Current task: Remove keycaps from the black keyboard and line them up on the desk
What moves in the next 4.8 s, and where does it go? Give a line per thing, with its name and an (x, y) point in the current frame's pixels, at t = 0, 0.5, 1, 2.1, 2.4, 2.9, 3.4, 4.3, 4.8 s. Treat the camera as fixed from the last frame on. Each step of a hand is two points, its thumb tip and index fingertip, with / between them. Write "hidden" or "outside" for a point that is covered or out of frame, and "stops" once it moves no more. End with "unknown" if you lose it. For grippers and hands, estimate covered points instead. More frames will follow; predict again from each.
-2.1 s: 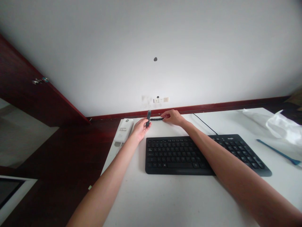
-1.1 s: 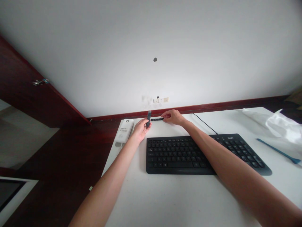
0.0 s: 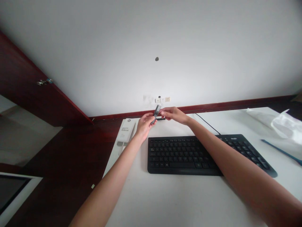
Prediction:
dark keycap puller with brush end: (156, 113) (172, 105) (190, 122) (187, 131) (184, 137) (189, 127) (187, 136) (188, 127) (187, 126)
left hand: (155, 117)/(153, 115) (166, 118)/(164, 118) (178, 133)/(177, 131) (171, 140)/(172, 140) (171, 140)/(174, 138) (171, 140)/(174, 139) stops
right hand: (161, 114)/(160, 116) (173, 102)/(174, 106) (186, 124)/(184, 126) (181, 137)/(181, 137) (180, 141)/(175, 139) (182, 132)/(184, 134) (183, 141)/(179, 138) (181, 130)/(184, 135) (180, 131)/(183, 136)

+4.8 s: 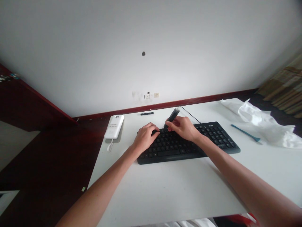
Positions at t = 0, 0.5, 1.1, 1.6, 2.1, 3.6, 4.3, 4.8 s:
dark keycap puller with brush end: (172, 118) (171, 122) (165, 116) (165, 118) (162, 119) (172, 118) (167, 117) (167, 111)
left hand: (159, 132)/(160, 132) (159, 132)/(160, 131) (160, 133)/(161, 131) (160, 134)/(161, 129) (160, 134)/(160, 132) (160, 133)/(160, 132) (158, 130)/(158, 133) (157, 127)/(158, 123)
right hand: (166, 123)/(169, 127) (166, 128)/(164, 127) (161, 121)/(165, 124) (164, 127)/(164, 126) (162, 131)/(160, 130) (164, 129)/(161, 129) (160, 129)/(159, 131) (160, 120)/(164, 126)

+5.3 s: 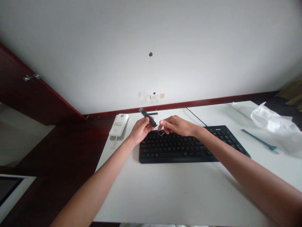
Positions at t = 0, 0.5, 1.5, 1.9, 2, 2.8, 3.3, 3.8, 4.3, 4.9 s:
dark keycap puller with brush end: (149, 118) (140, 116) (139, 116) (139, 116) (139, 116) (139, 116) (139, 116) (139, 117) (141, 116) (157, 104)
black keycap: hidden (161, 134) (161, 113) stops
left hand: (148, 118)/(152, 119) (139, 115)/(142, 117) (138, 115)/(141, 117) (138, 115)/(141, 117) (139, 115)/(141, 117) (139, 115)/(141, 117) (139, 115)/(142, 117) (139, 116)/(142, 117) (141, 116)/(144, 120) (149, 120)/(150, 120)
right hand: (159, 125)/(162, 132) (162, 135)/(160, 135) (162, 115)/(159, 112) (164, 114)/(160, 112) (163, 114)/(160, 111) (162, 114)/(159, 111) (162, 114)/(159, 111) (162, 114)/(159, 111) (152, 114)/(152, 115) (156, 114)/(155, 111)

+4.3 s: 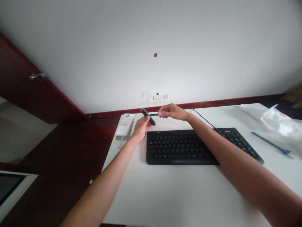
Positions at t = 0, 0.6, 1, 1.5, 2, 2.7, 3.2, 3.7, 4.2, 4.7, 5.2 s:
dark keycap puller with brush end: (148, 117) (166, 105) (197, 115) (192, 120) (192, 122) (191, 124) (188, 127) (189, 125) (191, 129) stops
left hand: (149, 117)/(151, 121) (157, 121)/(157, 122) (175, 135)/(175, 129) (178, 137)/(181, 132) (175, 134)/(180, 131) (172, 135)/(174, 133) stops
right hand: (160, 115)/(159, 116) (165, 115)/(164, 112) (190, 119)/(190, 116) (185, 125)/(184, 124) (185, 126)/(184, 125) (184, 130)/(182, 128) (183, 133)/(180, 130) (183, 132)/(181, 130) (180, 135)/(179, 132) stops

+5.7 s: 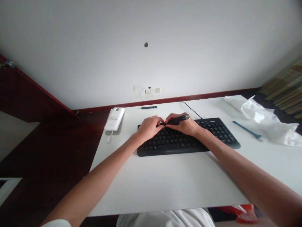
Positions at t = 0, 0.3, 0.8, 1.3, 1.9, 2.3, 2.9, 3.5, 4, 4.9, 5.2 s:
dark keycap puller with brush end: (177, 120) (172, 114) (175, 113) (172, 116) (172, 111) (173, 110) (174, 110) (163, 115) (151, 110) (136, 107) (136, 109)
left hand: (163, 126)/(164, 124) (164, 127)/(163, 125) (163, 126)/(163, 126) (163, 126)/(163, 126) (163, 127)/(163, 126) (163, 126)/(163, 126) (164, 127)/(164, 126) (168, 118)/(169, 112) (156, 107)/(154, 113) (141, 102)/(139, 107) (138, 103)/(138, 111)
right hand: (168, 125)/(167, 123) (165, 124)/(165, 122) (167, 126)/(166, 123) (166, 125)/(165, 123) (166, 124)/(166, 121) (166, 123)/(167, 120) (168, 123)/(167, 120) (170, 129)/(172, 127) (166, 125)/(163, 126) (170, 126)/(168, 125) (168, 128)/(165, 128)

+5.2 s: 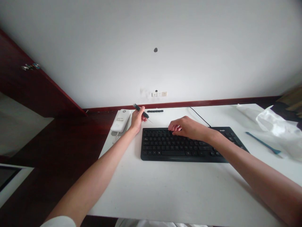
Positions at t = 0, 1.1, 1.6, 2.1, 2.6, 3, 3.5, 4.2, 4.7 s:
dark keycap puller with brush end: (142, 112) (142, 112) (142, 112) (143, 112) (143, 112) (143, 112) (143, 112) (143, 112) (163, 113)
black keycap: (171, 132) (166, 110) (165, 110) (165, 110) (165, 110) (164, 110) (164, 111) (163, 110) hidden
left hand: (144, 106)/(143, 114) (146, 107)/(145, 113) (146, 107)/(145, 113) (146, 107)/(145, 113) (146, 107)/(145, 113) (146, 107)/(146, 113) (147, 107)/(146, 113) (148, 107)/(147, 112) (172, 116)/(167, 117)
right hand: (173, 134)/(169, 133) (167, 111)/(164, 108) (168, 112)/(164, 109) (168, 111)/(164, 108) (167, 111)/(163, 109) (166, 111)/(163, 109) (166, 111)/(162, 109) (163, 108)/(162, 106) (169, 129)/(168, 122)

